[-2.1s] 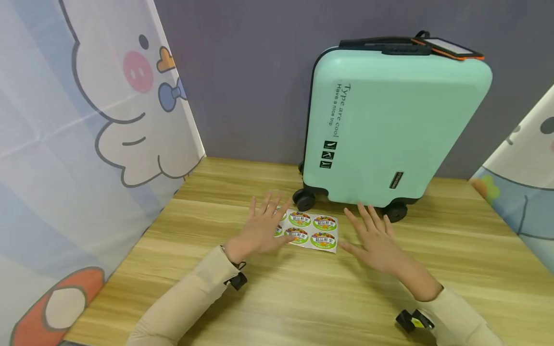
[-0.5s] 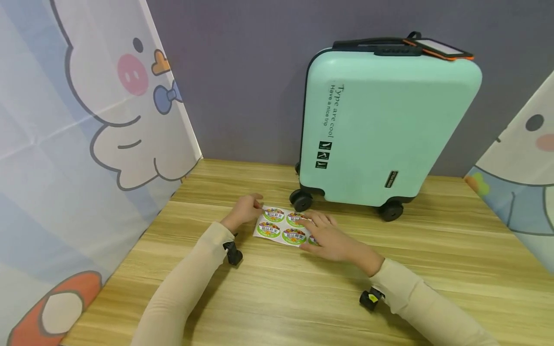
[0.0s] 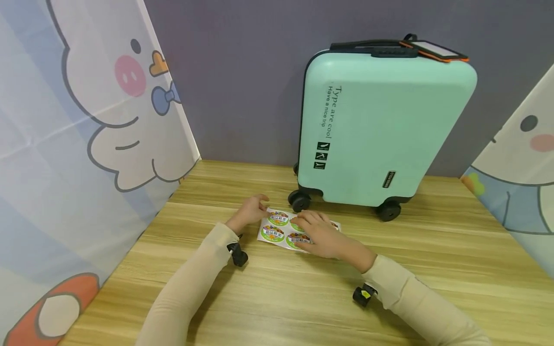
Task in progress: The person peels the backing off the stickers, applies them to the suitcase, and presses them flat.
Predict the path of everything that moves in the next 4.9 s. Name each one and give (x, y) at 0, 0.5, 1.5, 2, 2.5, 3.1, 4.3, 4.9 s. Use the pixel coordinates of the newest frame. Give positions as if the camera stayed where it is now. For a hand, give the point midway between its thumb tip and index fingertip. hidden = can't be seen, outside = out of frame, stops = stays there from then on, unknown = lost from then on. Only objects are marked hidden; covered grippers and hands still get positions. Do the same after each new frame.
white sticker backing sheet: (299, 232) (306, 247) (324, 245) (326, 244) (328, 241) (327, 241) (332, 239) (331, 242)
oval colorful fruit sticker: (278, 218) (285, 222) (300, 223) (302, 225) (303, 224) (302, 224) (306, 223) (309, 225)
left hand: (269, 209) (275, 211) (292, 210) stops
right hand: (292, 236) (288, 229) (298, 221) (298, 222) (301, 222) (303, 222) (305, 221) (308, 220)

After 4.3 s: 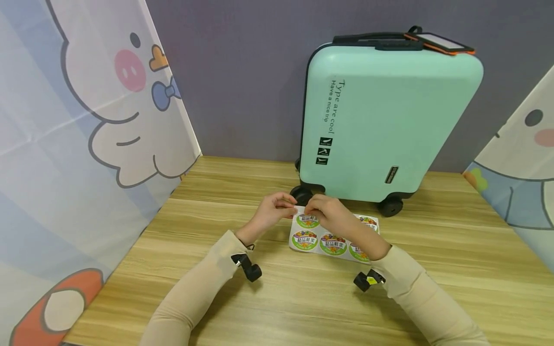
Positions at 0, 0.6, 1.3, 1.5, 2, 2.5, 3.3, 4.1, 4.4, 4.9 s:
oval colorful fruit sticker: (308, 219) (311, 221) (312, 221) (313, 221) (314, 219) (318, 215) (323, 212) (326, 205) (329, 201) (335, 192)
left hand: (296, 208) (296, 209) (293, 207) (291, 208) (288, 210) (285, 209) (309, 206) (314, 203) (317, 199) (325, 188)
right hand: (307, 217) (311, 216) (311, 214) (312, 213) (315, 210) (319, 208) (324, 202) (331, 198) (336, 194) (343, 181)

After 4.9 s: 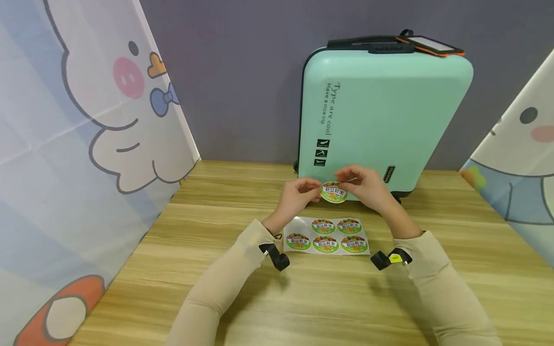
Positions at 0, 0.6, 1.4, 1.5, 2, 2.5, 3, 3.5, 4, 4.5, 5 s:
oval colorful fruit sticker: (333, 192) (341, 176) (352, 155) (353, 152) (357, 136) (362, 122) (366, 111) (362, 110) stops
left hand: (323, 189) (330, 172) (341, 149) (342, 147) (343, 136) (349, 127) (353, 118) (349, 114) stops
right hand: (340, 181) (351, 166) (369, 144) (370, 141) (378, 127) (384, 115) (390, 108) (386, 111) (389, 109) (379, 98) (377, 97)

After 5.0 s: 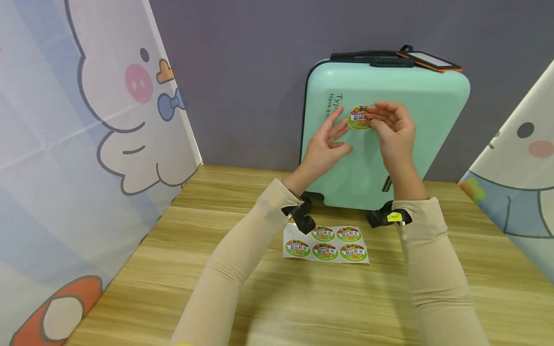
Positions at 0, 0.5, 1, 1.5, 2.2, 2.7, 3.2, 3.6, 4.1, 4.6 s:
left hand: (349, 122) (336, 123) (333, 127) (331, 132) (323, 144) (321, 164) (321, 199) (317, 218) (315, 228) (315, 229)
right hand: (377, 108) (377, 107) (373, 106) (357, 111) (377, 120) (375, 137) (362, 168) (347, 194) (337, 218) (334, 226)

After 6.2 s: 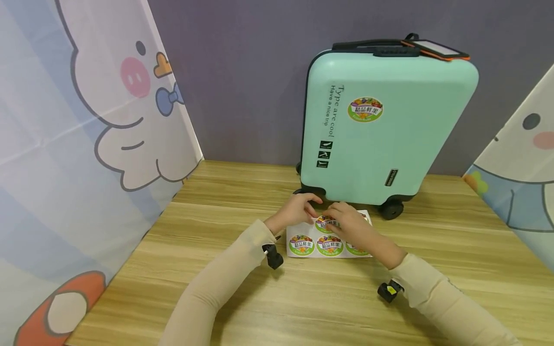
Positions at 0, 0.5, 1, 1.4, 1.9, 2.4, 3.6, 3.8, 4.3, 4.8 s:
white sticker backing sheet: (329, 235) (330, 235) (334, 234) (335, 234) (335, 236) (334, 235) (329, 240) (327, 242) (324, 246) (324, 247)
oval colorful fruit sticker: (327, 224) (329, 224) (331, 224) (332, 224) (331, 225) (331, 225) (333, 221) (333, 219) (335, 216) (336, 210)
right hand: (325, 225) (327, 225) (329, 224) (330, 225) (331, 224) (332, 222) (337, 215) (337, 213) (340, 209) (342, 203)

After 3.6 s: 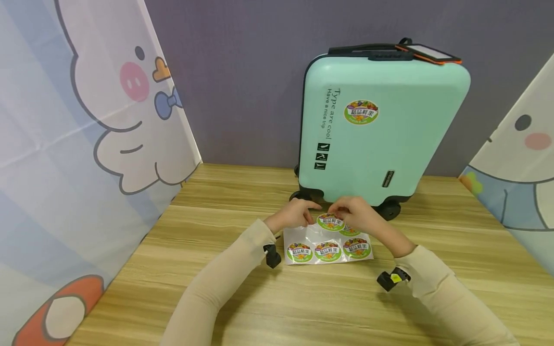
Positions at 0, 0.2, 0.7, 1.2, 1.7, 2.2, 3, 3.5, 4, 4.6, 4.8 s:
oval colorful fruit sticker: (331, 222) (331, 220) (333, 217) (334, 211) (338, 207) (345, 200) (356, 182) (365, 169) (375, 157) (383, 144) (386, 139)
left hand: (314, 219) (314, 219) (317, 220) (324, 210) (327, 205) (334, 199) (346, 179) (355, 168) (364, 161) (371, 151) (376, 147)
right hand: (335, 216) (335, 215) (338, 210) (340, 204) (344, 199) (351, 191) (366, 170) (377, 156) (392, 143) (403, 129) (406, 125)

